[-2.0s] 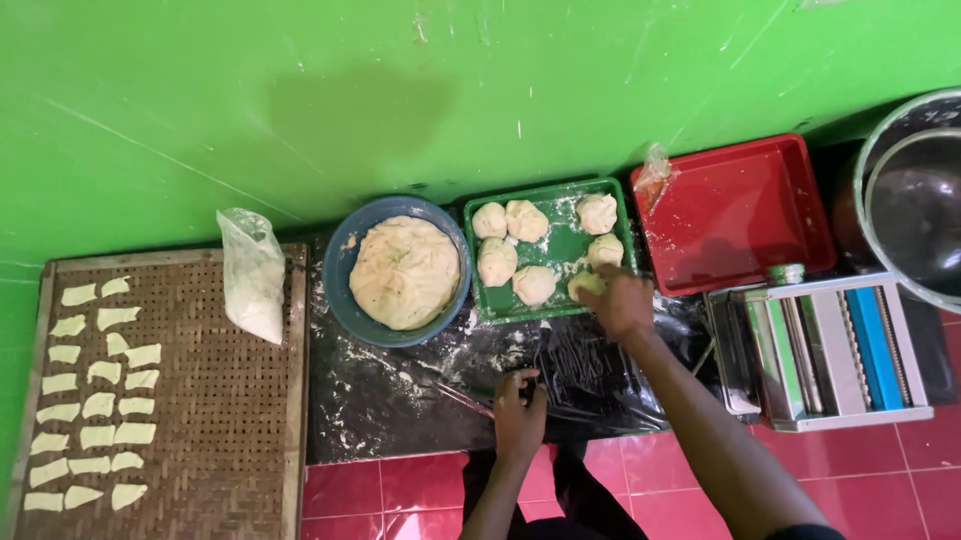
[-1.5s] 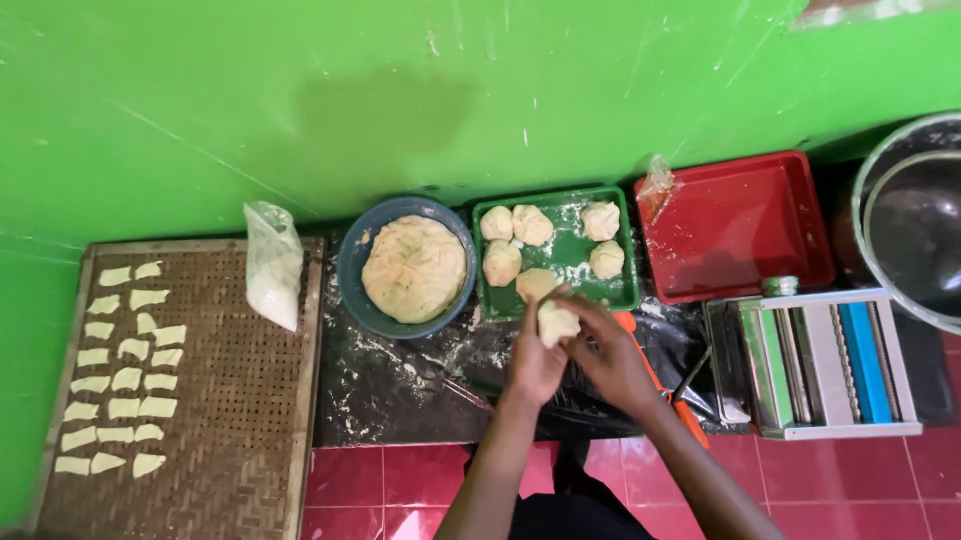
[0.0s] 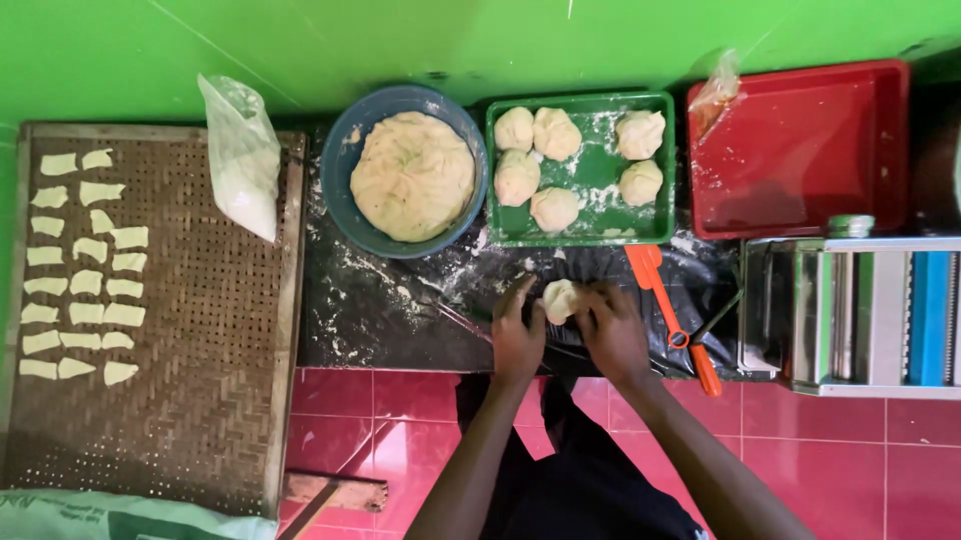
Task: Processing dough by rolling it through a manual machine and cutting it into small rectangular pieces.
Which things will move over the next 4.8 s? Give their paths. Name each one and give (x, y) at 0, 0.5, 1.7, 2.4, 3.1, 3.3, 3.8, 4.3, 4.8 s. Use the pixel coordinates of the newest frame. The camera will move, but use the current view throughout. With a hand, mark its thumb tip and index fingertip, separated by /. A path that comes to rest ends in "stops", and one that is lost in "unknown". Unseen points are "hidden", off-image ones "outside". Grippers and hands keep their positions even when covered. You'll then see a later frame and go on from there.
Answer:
left hand: (537, 302)/(531, 276) (551, 314)/(554, 294) (558, 373)/(548, 324) (572, 354)/(571, 306) (564, 311)/(568, 287) (553, 304)/(548, 276) (553, 316)/(545, 279) (565, 352)/(561, 306) (548, 333)/(559, 313)
right hand: (577, 311)/(577, 289) (592, 341)/(572, 300) (592, 368)/(585, 320) (589, 328)/(587, 284) (591, 317)/(588, 283) (595, 309)/(592, 274) (579, 328)/(578, 285) (587, 351)/(574, 306) (594, 336)/(585, 311)

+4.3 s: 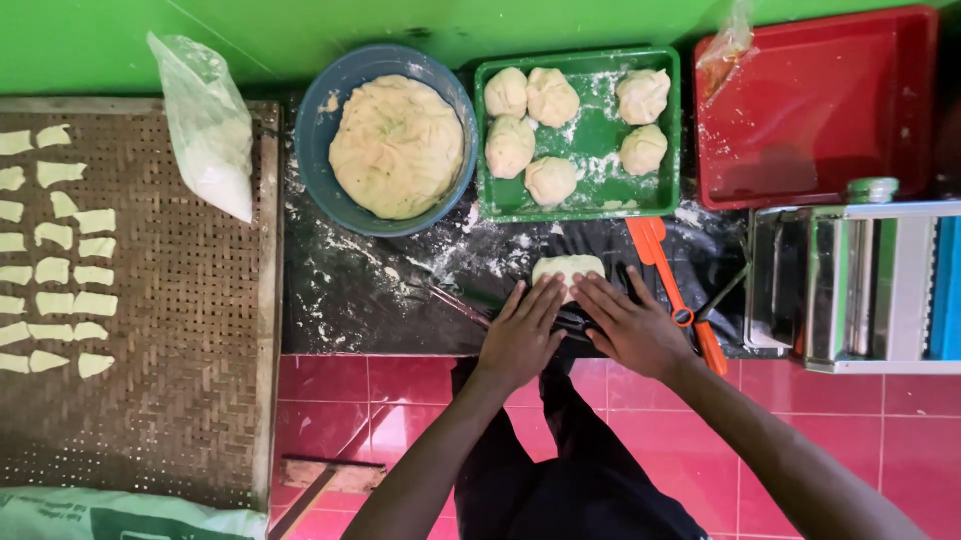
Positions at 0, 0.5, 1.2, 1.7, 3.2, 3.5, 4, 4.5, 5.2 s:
dough ball: (568, 274) (568, 282) (565, 278) (565, 279) (582, 275) (576, 277) (562, 287) (527, 306) (510, 325)
metal crank with orange grip: (701, 315) (701, 315) (701, 315) (701, 315) (701, 315) (701, 315) (701, 315) (701, 315) (665, 322)
left hand: (564, 334)/(560, 286) (547, 314)/(559, 293) (555, 310)/(556, 291) (577, 349)/(562, 294) (571, 288)/(563, 252) (560, 269)/(564, 253) (546, 277)/(550, 269) (521, 305)/(520, 291) (498, 322)/(503, 306)
right hand: (587, 332)/(575, 285) (594, 317)/(586, 291) (579, 305)/(586, 290) (583, 341)/(583, 295) (594, 292)/(603, 267) (582, 282)/(592, 284) (586, 276)/(584, 270) (649, 316)/(653, 302) (653, 348)/(691, 333)

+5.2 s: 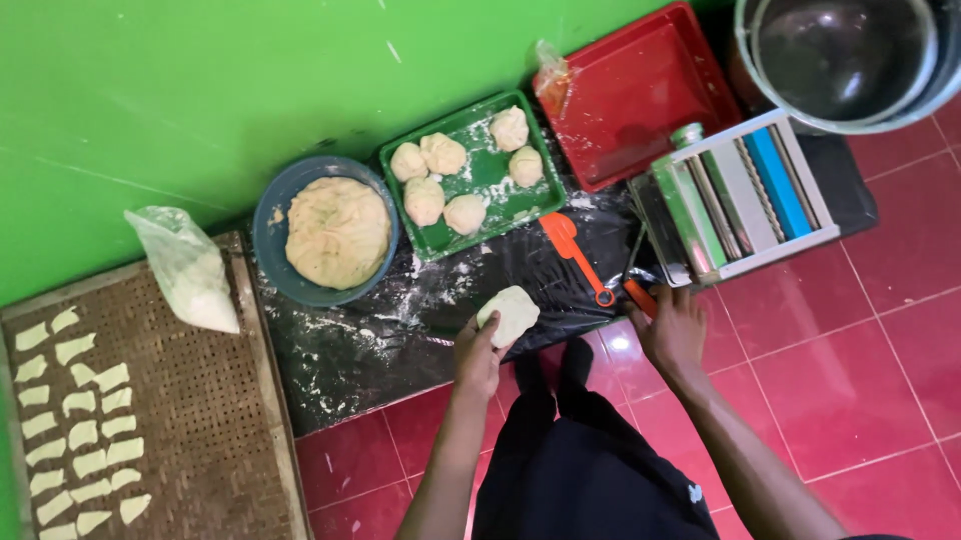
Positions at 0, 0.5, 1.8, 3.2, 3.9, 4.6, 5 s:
dough ball: (508, 316) (535, 321) (655, 237) (675, 228) (692, 211) stops
metal crank with orange grip: (629, 276) (628, 281) (708, 311) (699, 312) (685, 314) (750, 319) (789, 302)
left hand: (495, 314)/(499, 304) (519, 320)/(521, 308) (632, 236)/(631, 222) (660, 220)/(664, 211) (677, 210)/(680, 194) (687, 206)/(690, 200) (683, 204)/(685, 204)
right hand: (632, 307)/(660, 285) (637, 311)/(649, 295) (692, 328)/(689, 328) (682, 332)/(689, 330) (657, 328)/(660, 327) (711, 344)/(716, 345) (770, 332)/(769, 325)

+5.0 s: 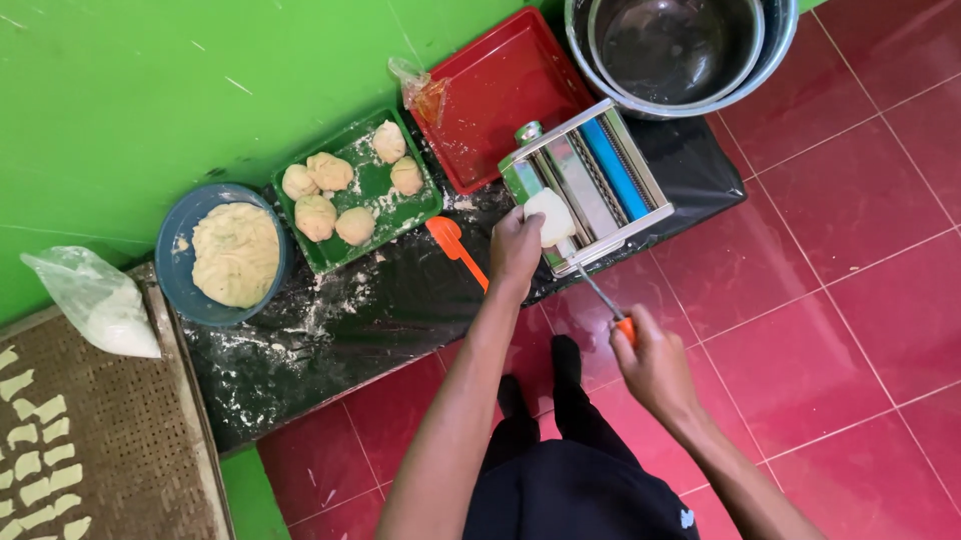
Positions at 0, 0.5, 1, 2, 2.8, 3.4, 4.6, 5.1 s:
metal crank with orange grip: (608, 303) (629, 284) (601, 297) (596, 306) (603, 303) stops
left hand: (540, 213)/(548, 213) (544, 219)/(531, 204) (542, 228)/(534, 220) (562, 259)/(565, 252) (571, 259)/(569, 250) (567, 255)/(567, 249) (573, 264)/(571, 253) (571, 268)/(569, 260)
right hand: (612, 333)/(617, 326) (651, 294)/(663, 287) (614, 310)/(626, 306) (600, 319)/(614, 315) (605, 324)/(623, 307) (671, 206)/(657, 210) (677, 206)/(666, 210) (691, 228)/(687, 215)

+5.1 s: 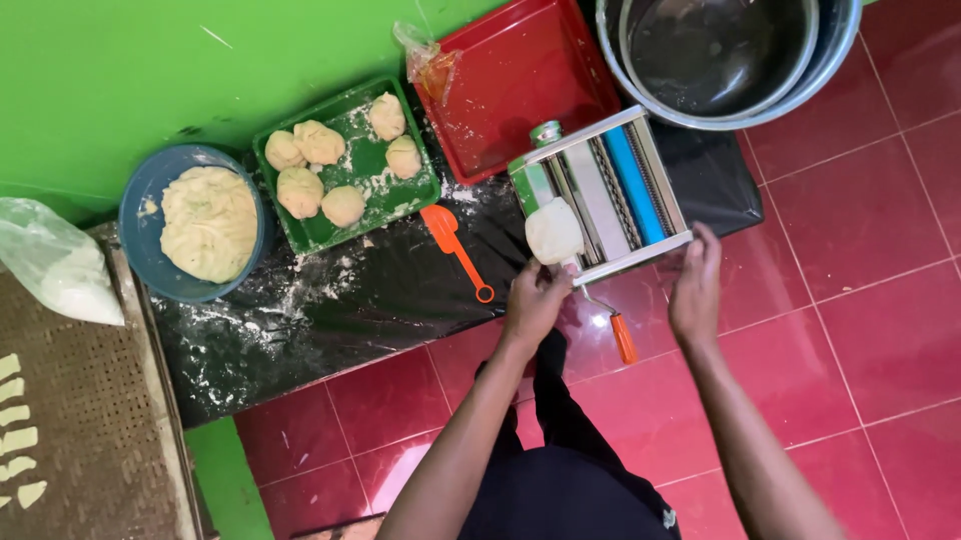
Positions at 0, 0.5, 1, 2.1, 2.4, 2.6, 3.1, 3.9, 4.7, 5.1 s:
metal crank with orange grip: (613, 312) (600, 306) (564, 318) (632, 319) (637, 291) (613, 294) (573, 303) (586, 336) (611, 299) (597, 309)
steel pasta machine: (601, 198) (612, 230) stops
left hand: (568, 272)/(566, 262) (569, 264)/(523, 203) (564, 265)/(523, 209) (574, 255)/(525, 184) (567, 253)/(520, 190) (566, 256)/(522, 194) (563, 255)/(519, 194) (561, 257)/(512, 204) (559, 259)/(515, 210) (582, 261)/(539, 208)
right hand: (698, 242)/(693, 226) (602, 326)/(616, 323) (550, 351)/(560, 344) (645, 339)/(658, 335) (656, 305)/(672, 302) (624, 307)/(642, 306) (566, 331)/(578, 319) (586, 370)/(595, 365) (624, 315)/(641, 307) (589, 335)/(606, 321)

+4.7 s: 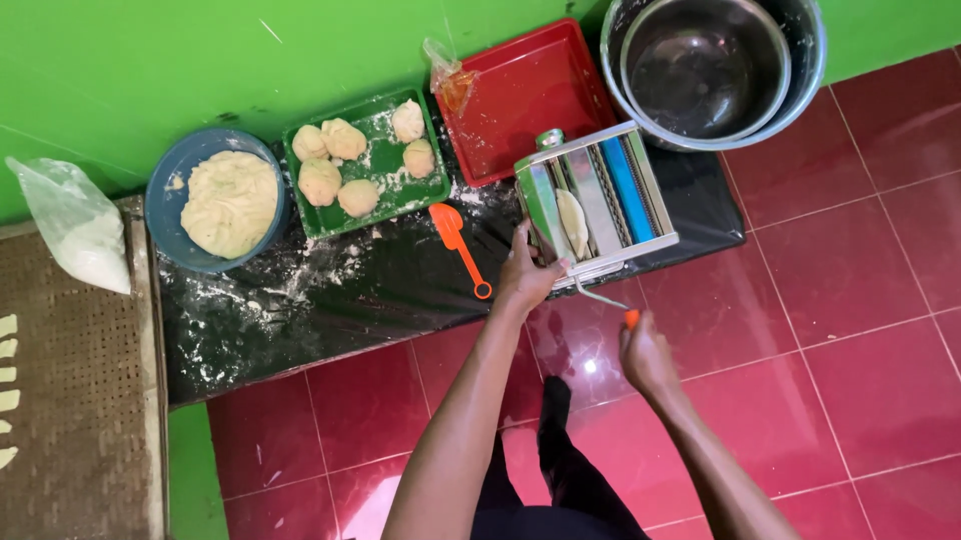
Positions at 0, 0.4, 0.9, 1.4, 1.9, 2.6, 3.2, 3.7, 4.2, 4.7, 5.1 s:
metal crank with orange grip: (613, 303) (599, 316) (557, 333) (618, 331) (647, 305) (579, 316) (600, 320) (648, 303) (611, 312) (577, 329) (561, 340)
left hand: (566, 264)/(527, 217) (587, 267)/(549, 216) (579, 270)/(541, 220) (583, 273)/(536, 221) (583, 265)/(537, 219) (586, 260)/(540, 207) (576, 261)/(532, 214) (582, 256)/(561, 214) (590, 256)/(567, 214) (553, 220)/(578, 221) (513, 211)/(571, 213)
right hand: (626, 326)/(642, 319) (591, 345)/(609, 333) (532, 374)/(543, 370) (624, 377)/(629, 371) (665, 331)/(684, 327) (561, 349)/(571, 336) (599, 358)/(608, 358) (672, 332)/(687, 325) (613, 334)/(629, 325) (555, 365)/(566, 354) (536, 380)/(550, 383)

